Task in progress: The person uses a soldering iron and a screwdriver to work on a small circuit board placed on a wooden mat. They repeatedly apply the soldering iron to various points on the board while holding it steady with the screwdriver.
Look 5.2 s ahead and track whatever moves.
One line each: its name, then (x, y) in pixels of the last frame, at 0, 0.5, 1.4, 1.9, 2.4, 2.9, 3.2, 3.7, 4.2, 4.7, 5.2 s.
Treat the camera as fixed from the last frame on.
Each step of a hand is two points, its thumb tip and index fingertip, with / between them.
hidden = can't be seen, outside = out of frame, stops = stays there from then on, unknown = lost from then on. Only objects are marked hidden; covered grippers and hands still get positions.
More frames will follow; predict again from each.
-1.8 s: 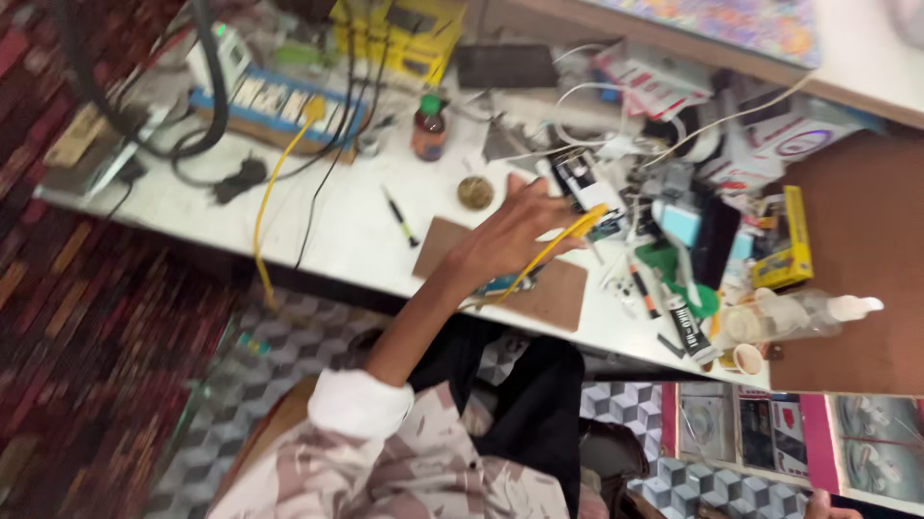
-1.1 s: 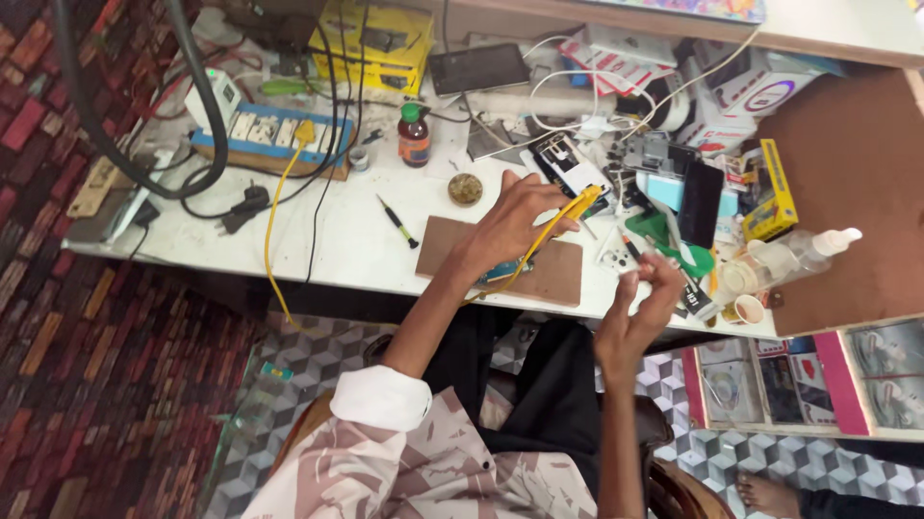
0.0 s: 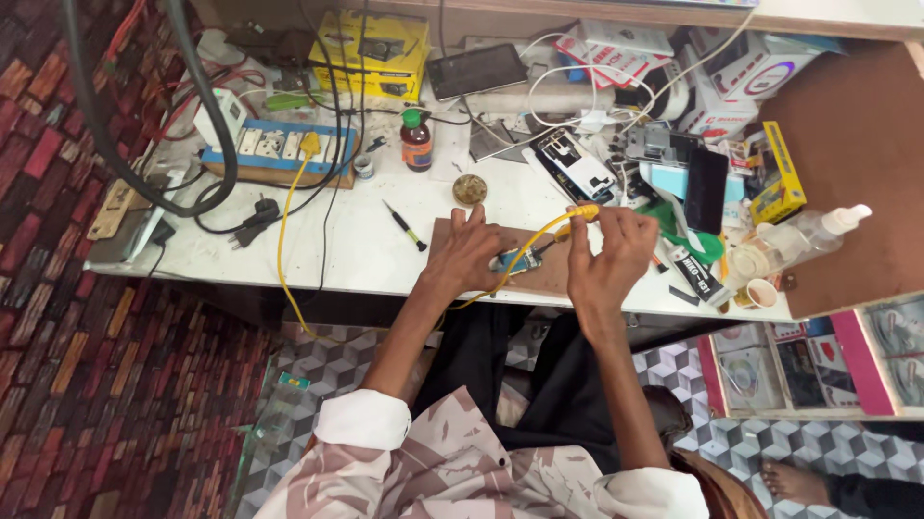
yellow soldering iron: (566, 231) (575, 232) (585, 241) (578, 248) (580, 249) (578, 258) (579, 277) (607, 276) (605, 279) stops
black and green screwdriver: (403, 225) (403, 225) (412, 230) (487, 243) (483, 246) (470, 240) (466, 241) (467, 247) (468, 246) (471, 249) (481, 250)
left hand: (506, 277)/(511, 244) (508, 274)/(511, 247) (401, 219)/(407, 217) (483, 242)/(488, 243) (473, 253)/(484, 241) (475, 244)/(473, 236) (470, 243)/(469, 239) (472, 246)/(468, 237) (472, 248)/(473, 243) (474, 250)/(474, 240) (484, 252)/(480, 243)
right hand: (575, 218)/(587, 211) (581, 227)/(584, 201) (594, 229)/(599, 218) (584, 240)/(584, 229) (591, 242)/(588, 233) (577, 254)/(578, 254) (591, 277)/(590, 273) (650, 286)/(636, 283) (650, 285)/(631, 284) (647, 282)/(634, 285) (640, 280)/(626, 279)

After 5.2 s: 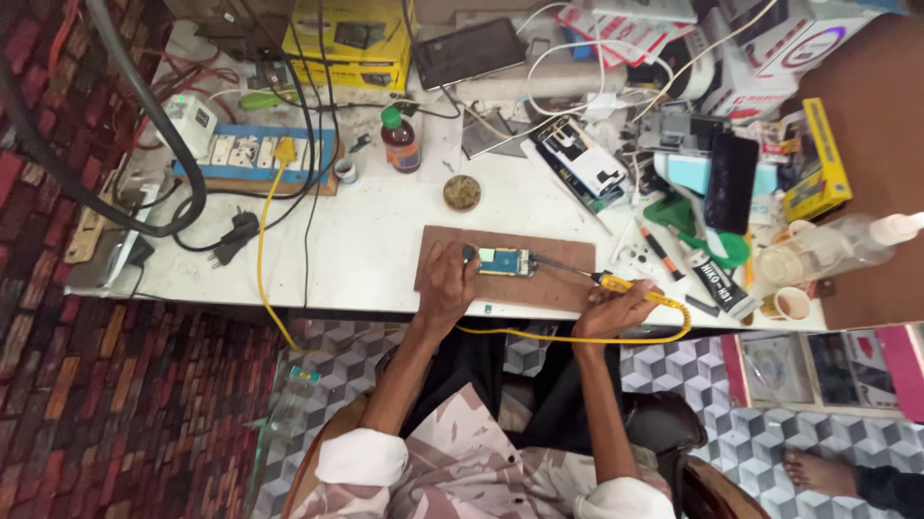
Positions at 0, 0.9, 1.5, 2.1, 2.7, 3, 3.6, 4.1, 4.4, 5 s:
black and green screwdriver: (469, 257) (474, 260) (473, 260) (473, 261) (472, 259) (473, 257) (478, 259) (480, 259) (481, 257) (492, 264)
left hand: (475, 255)/(469, 247) (479, 261)/(472, 256) (479, 261)/(473, 256) (479, 261)/(472, 256) (479, 260)/(470, 256) (480, 255)/(471, 252) (482, 260)/(474, 255) (483, 264)/(474, 258) (485, 262)/(474, 259) (484, 267)/(485, 263)

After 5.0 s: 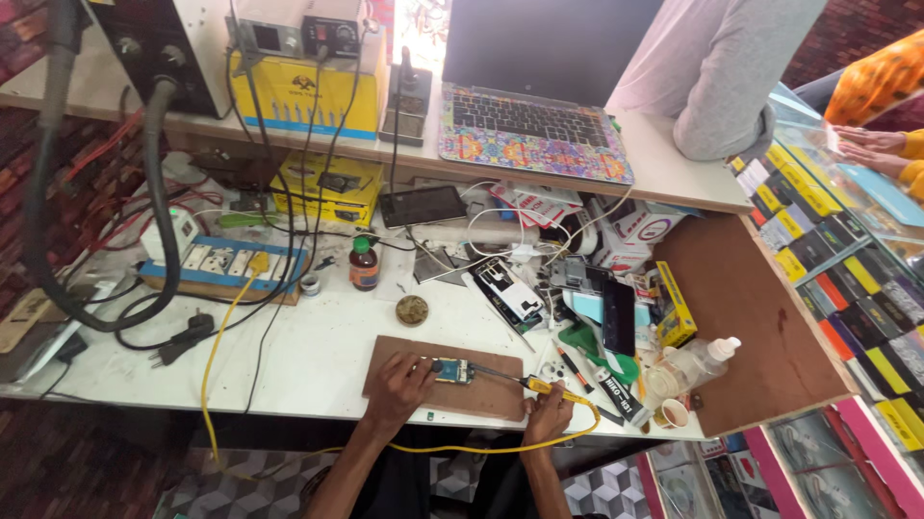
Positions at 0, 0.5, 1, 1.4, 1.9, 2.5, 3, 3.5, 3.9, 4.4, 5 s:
yellow soldering iron: (533, 383) (532, 381) (526, 385) (524, 384) (529, 384) (534, 386) (534, 384) (533, 388) (523, 365) (510, 365) (530, 391)
black and green screwdriver: (436, 368) (437, 363) (417, 365) (411, 358) (401, 354) (395, 351) (406, 356) (411, 360) (412, 359) (406, 353) (407, 354)
left hand: (429, 371)/(431, 366) (433, 371)/(432, 367) (420, 366)/(416, 363) (416, 360)/(408, 357) (409, 356)/(401, 354) (396, 353)/(399, 344) (400, 361)/(412, 350) (411, 365)/(414, 356) (409, 364)/(413, 355) stops
right hand: (563, 381)/(548, 385) (562, 379)/(546, 389) (558, 382)/(543, 391) (551, 379)/(537, 386) (557, 380)/(544, 389) (564, 386)/(554, 397) (563, 384)/(552, 392) (563, 384)/(551, 387) (549, 355)/(543, 361) (511, 364)/(517, 358) (558, 394)/(552, 387)

